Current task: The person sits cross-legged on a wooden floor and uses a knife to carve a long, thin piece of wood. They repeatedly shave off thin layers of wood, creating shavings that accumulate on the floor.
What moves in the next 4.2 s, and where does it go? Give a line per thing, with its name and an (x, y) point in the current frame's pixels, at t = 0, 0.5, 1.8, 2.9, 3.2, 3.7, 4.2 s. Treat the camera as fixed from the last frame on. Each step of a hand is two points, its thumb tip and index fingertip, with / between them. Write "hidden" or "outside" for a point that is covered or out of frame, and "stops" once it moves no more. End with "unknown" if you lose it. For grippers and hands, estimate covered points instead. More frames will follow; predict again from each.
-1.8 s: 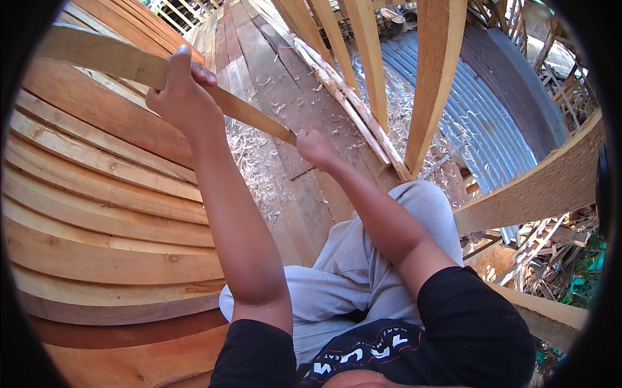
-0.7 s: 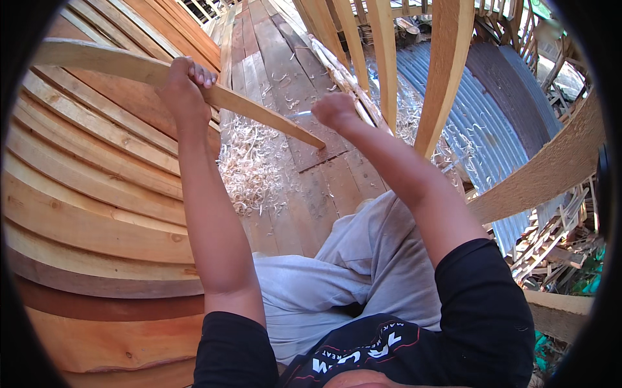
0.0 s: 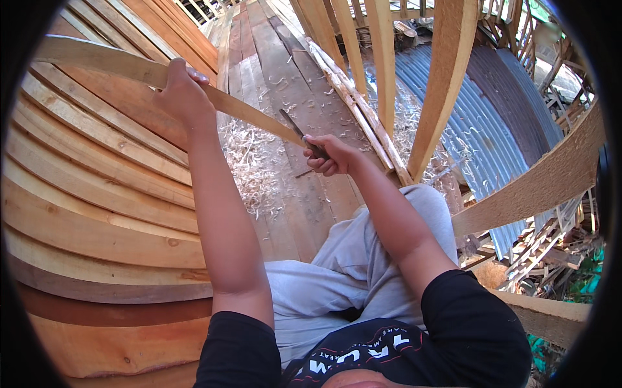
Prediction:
long pointed wooden stick: (155, 74) (146, 82) (162, 78) (167, 73) (170, 75) (156, 88) (161, 85)
left hand: (183, 60)/(188, 72) (172, 67)/(178, 78) (188, 58)/(189, 72) (193, 56)/(197, 73) (198, 57)/(201, 72) (187, 67)/(183, 87) (188, 64)/(190, 85)
right hand: (309, 135)/(316, 152) (313, 147)/(317, 160) (306, 129)/(305, 144) (310, 128)/(309, 143) (315, 129)/(314, 144) (325, 122)/(331, 137) (310, 133)/(309, 147)

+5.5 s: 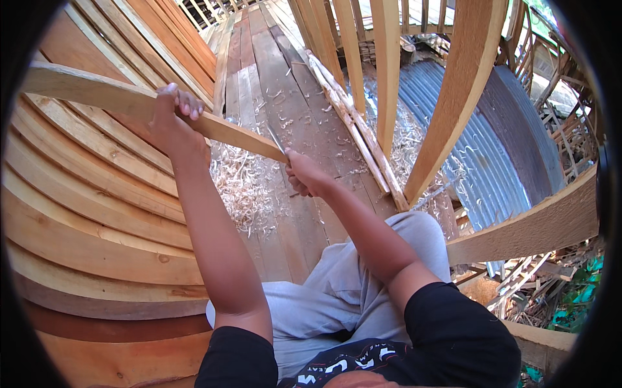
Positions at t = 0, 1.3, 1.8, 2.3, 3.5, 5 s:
long pointed wooden stick: (148, 104) (166, 88) (174, 73) (172, 76) (187, 68) (162, 194)
knife with dark handle: (282, 149) (281, 138) (305, 144) (293, 140) (299, 138) (280, 166)
left hand: (173, 82)/(173, 101) (195, 72)/(199, 87) (201, 61)/(205, 77) (203, 62)/(207, 78) (216, 57)/(221, 76) (145, 198)/(146, 192)
right hand: (295, 149)/(301, 169) (291, 142)/(298, 166) (304, 142)/(308, 163) (298, 143)/(304, 165) (301, 141)/(308, 161) (279, 185)/(283, 166)

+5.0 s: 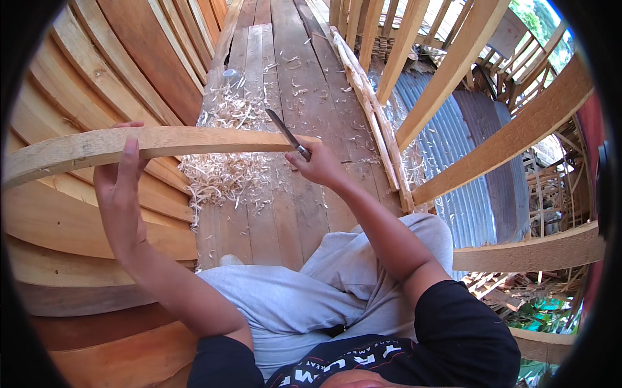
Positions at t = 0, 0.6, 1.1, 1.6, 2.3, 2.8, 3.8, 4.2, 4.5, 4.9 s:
long pointed wooden stick: (146, 142) (145, 141) (144, 139) (143, 137) (133, 135) (140, 147) (193, 179) stops
left hand: (129, 141)/(130, 133) (103, 288)/(82, 233) (123, 305)/(91, 256) (125, 298)/(86, 247) (77, 162)/(71, 148) (153, 124)/(159, 126) (191, 185)/(187, 187) (176, 179)/(180, 180) (143, 176)/(152, 181) (138, 171)/(150, 179)
right hand: (287, 158)/(292, 138) (289, 159)/(293, 138) (288, 156)/(296, 158) (290, 156)/(296, 155) (289, 159)/(294, 140) (298, 154)/(301, 151) (299, 149)/(300, 145) (297, 154)/(299, 151) stops

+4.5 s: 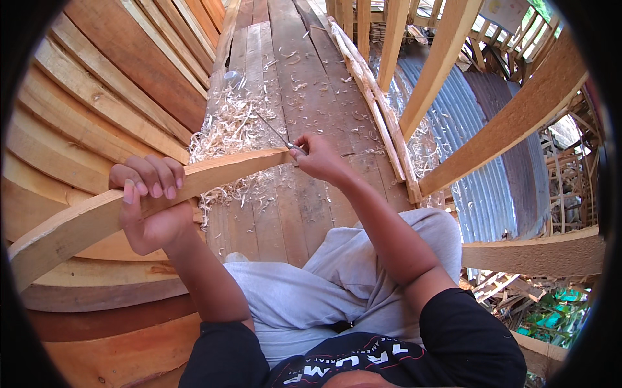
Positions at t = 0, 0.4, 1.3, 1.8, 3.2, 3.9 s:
long pointed wooden stick: (170, 186) (171, 187) (176, 182) (174, 180) (176, 200) (176, 202)
knife with dark handle: (286, 142) (294, 140) (268, 154) (259, 159) (266, 152) (267, 148)
left hand: (128, 191)/(139, 193) (122, 188)/(135, 193) (134, 185)/(146, 194) (128, 189)/(137, 196) (90, 232)/(115, 234) (102, 236)/(125, 244)
right hand: (295, 152)/(297, 149) (295, 150)/(297, 146) (286, 152)/(291, 169) (277, 156)/(282, 179) (288, 150)/(291, 169) (283, 148)/(290, 170)

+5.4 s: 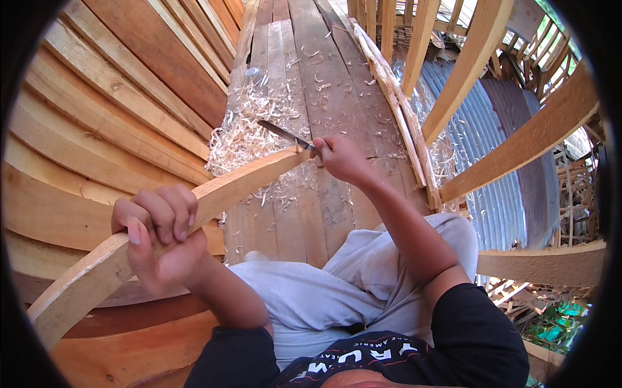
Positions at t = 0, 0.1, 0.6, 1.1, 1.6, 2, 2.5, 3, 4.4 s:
long pointed wooden stick: (199, 204) (199, 203) (208, 202) (201, 197) (207, 197) (205, 194) (209, 191) (221, 170) (276, 206)
knife with dark handle: (297, 141) (298, 143) (292, 144) (387, 82) (328, 130) (307, 145) (303, 134) (364, 108) (368, 123)
left hand: (129, 226)/(149, 236) (128, 228)/(148, 237) (144, 242)/(159, 248) (128, 223)/(147, 236) (138, 230)/(156, 237) (134, 229)/(149, 234) (140, 236)/(157, 228) (264, 143)/(244, 109) (260, 232)/(290, 181)
right hand: (314, 139)/(317, 157) (313, 142)/(318, 161) (302, 146)/(323, 169) (375, 88)/(373, 113) (325, 139)/(326, 136) (318, 144)/(325, 168) (296, 149)/(309, 168) (340, 114)/(344, 128) (345, 121)/(343, 126)

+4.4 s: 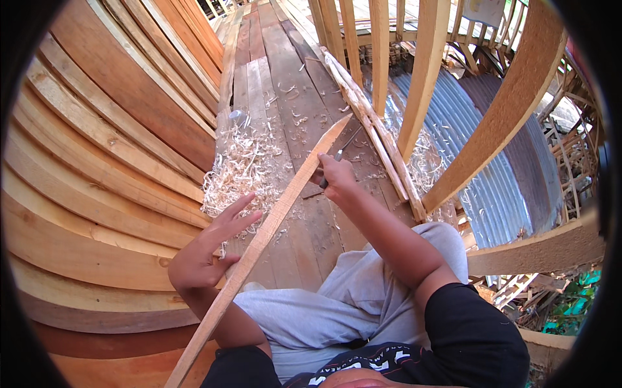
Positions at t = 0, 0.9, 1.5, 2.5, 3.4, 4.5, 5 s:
long pointed wooden stick: (260, 239) (219, 207) (207, 210) (190, 227) (212, 240) (279, 267) (274, 213)
knife with dark handle: (341, 150) (305, 137) (277, 163) (293, 168) (315, 153) (331, 176) (331, 172)
left hand: (244, 261)/(261, 216) (199, 209)/(205, 193) (155, 240)/(174, 244) (169, 228)/(180, 239) (229, 254)/(221, 249) (261, 355)/(291, 322) (252, 252)/(285, 233)
right hand: (319, 152)/(319, 156) (305, 155)/(308, 167) (288, 180)/(294, 175) (314, 174)/(315, 191) (299, 162)/(296, 186) (314, 161)/(321, 172) (330, 180)/(332, 176)

